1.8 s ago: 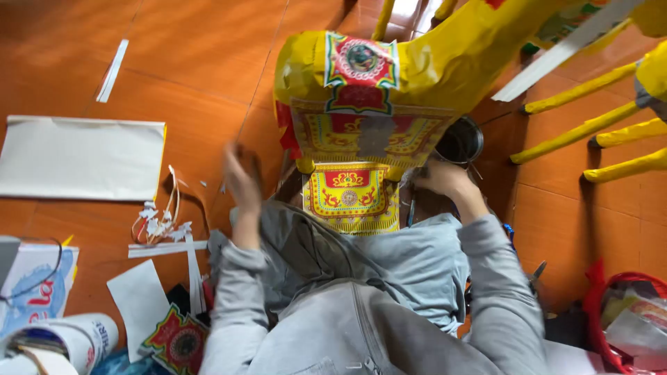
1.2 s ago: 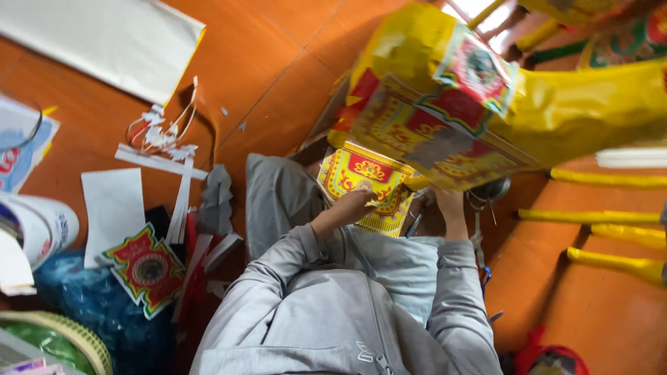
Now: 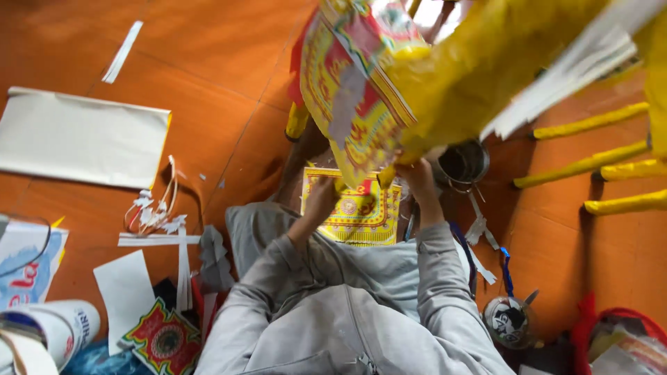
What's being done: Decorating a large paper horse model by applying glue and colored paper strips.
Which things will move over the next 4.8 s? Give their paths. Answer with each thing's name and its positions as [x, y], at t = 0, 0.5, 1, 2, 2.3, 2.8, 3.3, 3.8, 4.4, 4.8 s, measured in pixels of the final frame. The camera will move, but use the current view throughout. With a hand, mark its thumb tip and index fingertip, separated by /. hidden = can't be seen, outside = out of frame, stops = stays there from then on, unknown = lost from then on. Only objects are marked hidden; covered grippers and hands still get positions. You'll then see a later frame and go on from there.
large yellow paper horse: [417, 83] [423, 95] [440, 94] [466, 175] stops
rectangular yellow fringed paper decoration: [350, 208] [350, 208] [350, 208] [334, 184] [330, 190] [329, 184] [324, 177] [318, 175] [316, 175] [309, 165]
left hand: [338, 195]/[333, 183] [325, 140]/[322, 132] [325, 140]/[320, 124] [323, 220]/[319, 215] [324, 221]/[320, 218] [316, 212]/[316, 209] [319, 210]/[317, 206] [320, 214]/[321, 210] [329, 217]/[328, 214] [411, 289]/[412, 291]
right hand: [394, 167]/[396, 156] [417, 138]/[408, 124] [416, 137]/[417, 122] [475, 272]/[473, 277] outside outside outside outside outside outside

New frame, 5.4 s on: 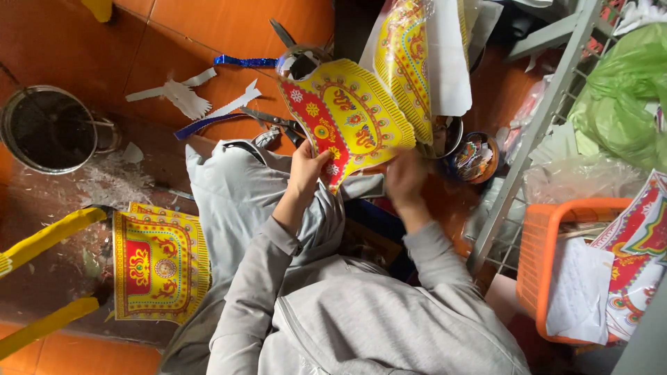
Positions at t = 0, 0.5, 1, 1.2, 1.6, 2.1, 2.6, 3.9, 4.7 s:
curved yellow and red paper decoration: [349, 120] [329, 118] [128, 251] [73, 328] outside [138, 321] [162, 326] [137, 298] [130, 306]
plastic pack of yellow paper decorations: [422, 63] [413, 45] [369, 52] stops
long thin glue brush: [89, 123] [89, 123] [89, 123] [89, 123] [89, 123] [118, 131] [121, 128] [178, 205] [161, 247]
left hand: [331, 149]/[328, 138] [317, 160]/[317, 148] [211, 240]/[202, 225] [152, 323]/[161, 291] [154, 358]/[151, 334] [174, 314]/[169, 311] [197, 311]/[198, 306] [185, 292]/[176, 294] [180, 299]/[164, 306]
right hand: [398, 157]/[394, 149] [396, 95]/[410, 61] [230, 246]/[190, 233] [190, 279]/[157, 287] [128, 312]/[105, 324] [102, 188]/[88, 181] [136, 154]/[112, 147] [188, 215]/[174, 217] [176, 252]/[167, 252]

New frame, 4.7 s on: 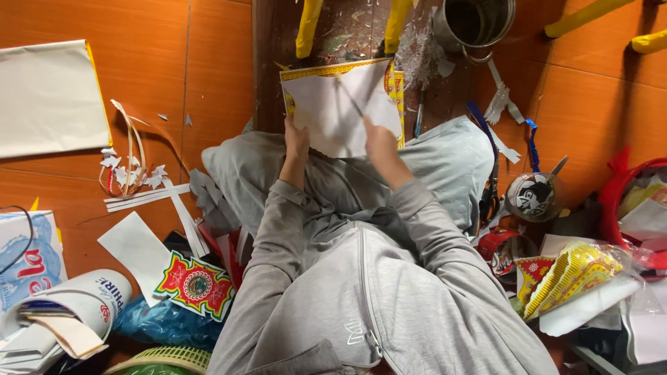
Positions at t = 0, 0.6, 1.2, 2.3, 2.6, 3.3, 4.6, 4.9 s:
curved yellow and red paper decoration: [342, 107] [340, 107] [340, 102] [339, 103] [339, 100] [346, 100] [323, 138] [348, 167]
long thin glue brush: [351, 99] [311, 108] [316, 127] [399, 86] [405, 93] [503, 25] [488, 79] [488, 79]
left hand: [305, 126]/[293, 109] [298, 118]/[299, 116] [279, 104]/[286, 107] [286, 103]/[295, 105] [291, 104]/[298, 109] [304, 116]/[297, 107] [287, 107]/[308, 101] [309, 101]/[325, 94]
right hand: [368, 128]/[364, 117] [342, 139]/[330, 121] [346, 152]/[333, 143] [416, 109]/[410, 99] [426, 121]/[418, 111] [491, 48]/[490, 45] [331, 159]/[330, 154] [351, 156]/[349, 147]

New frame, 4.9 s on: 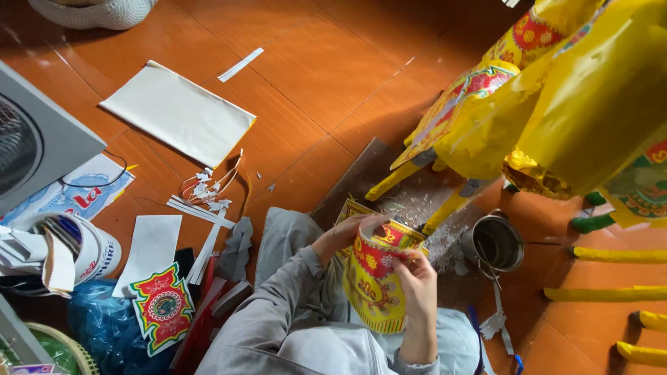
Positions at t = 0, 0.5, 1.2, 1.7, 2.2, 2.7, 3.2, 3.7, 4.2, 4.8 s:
large yellow paper horse: [542, 104] [542, 104] [542, 104] [542, 104] [542, 104] [542, 104] [485, 134] [516, 153] [519, 155] [502, 174]
curved yellow and red paper decoration: [380, 273] [411, 238] [493, 217] [491, 205] [482, 195] [475, 184] [472, 188] [441, 177] [433, 199] [433, 199]
left hand: [377, 217]/[388, 220] [382, 172]/[389, 171] [436, 133]/[458, 127] [443, 134]/[461, 131] [368, 129]/[386, 126] [409, 123]/[423, 121] [423, 127]/[433, 126] [427, 146]/[433, 125] [384, 180]/[386, 171] [382, 190]/[380, 176]
right hand: [395, 261]/[397, 253] [472, 236]/[471, 231] [524, 185]/[515, 186] [524, 179]/[511, 180] [519, 163]/[517, 164] [508, 148]/[513, 148] [503, 174]/[497, 171] [510, 191]/[496, 179] [433, 228]/[449, 218] [431, 224]/[438, 215]

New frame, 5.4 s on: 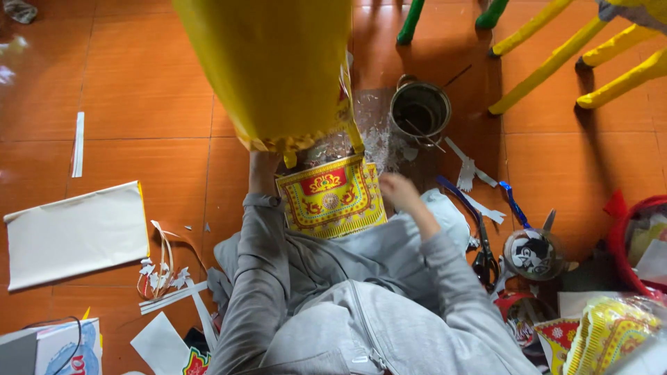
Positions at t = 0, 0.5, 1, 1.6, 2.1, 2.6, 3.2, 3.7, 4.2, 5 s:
large yellow paper horse: [281, 73] [294, 63] [345, 39] [350, 20] [349, 8] [349, 10] [361, 33] [372, 37] [372, 26] [371, 11]
long thin glue brush: [425, 136] [427, 131] [466, 121] [492, 53] [478, 57] [462, 72] [490, 52] [419, 40] [498, 34] [525, 16]
left hand: [271, 137]/[272, 134] [286, 210]/[291, 203] [316, 149]/[298, 83] [352, 123]/[350, 74] [347, 122]/[354, 74] [351, 126]/[360, 76] [362, 121]/[364, 77] [382, 113]/[379, 69] [381, 113]/[376, 66] [391, 106]/[383, 63]
right hand: [378, 186]/[378, 178] [442, 145]/[437, 142] [474, 161]/[464, 151] [536, 131]/[530, 109] [514, 106]/[507, 90] [485, 90]/[497, 86] [555, 82]/[537, 40] [519, 144]/[538, 134] [613, 85]/[599, 61] [652, 15]/[631, 7]

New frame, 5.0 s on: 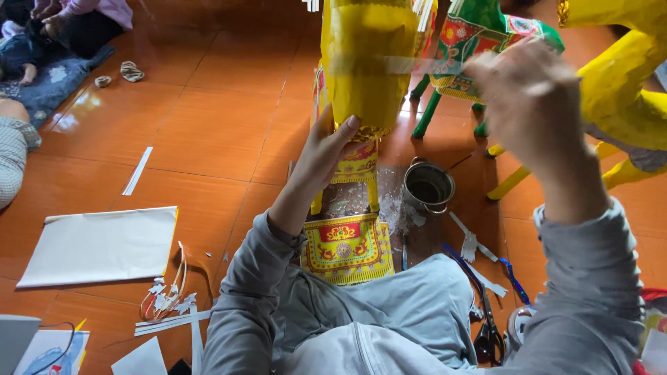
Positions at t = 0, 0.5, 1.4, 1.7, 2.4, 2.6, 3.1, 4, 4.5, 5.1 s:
large yellow paper horse: [362, 78] [361, 80] [342, 114] [348, 100] [369, 88] [366, 93] [364, 96] [356, 96] [347, 94] [342, 91]
long thin glue brush: [427, 66] [427, 56] [426, 188] [418, 180] [346, 179] [346, 179] [383, 179] [368, 171] [374, 122] [374, 110]
left hand: [353, 117]/[355, 97] [350, 116]/[356, 97] [267, 119]/[321, 120] [281, 99]/[336, 100] [310, 111]/[360, 114] [307, 113]/[357, 115] [330, 124]/[353, 119] [322, 123]/[339, 118] [298, 130]/[317, 124] [297, 128]/[316, 120]
right hand: [492, 73]/[479, 66] [500, 84]/[482, 67] [437, 197]/[436, 197] [427, 205]/[422, 199] [353, 225]/[353, 210] [355, 229]/[355, 217] [383, 225]/[376, 211] [372, 215]/[375, 197] [384, 159]/[382, 146] [383, 139]/[386, 125]

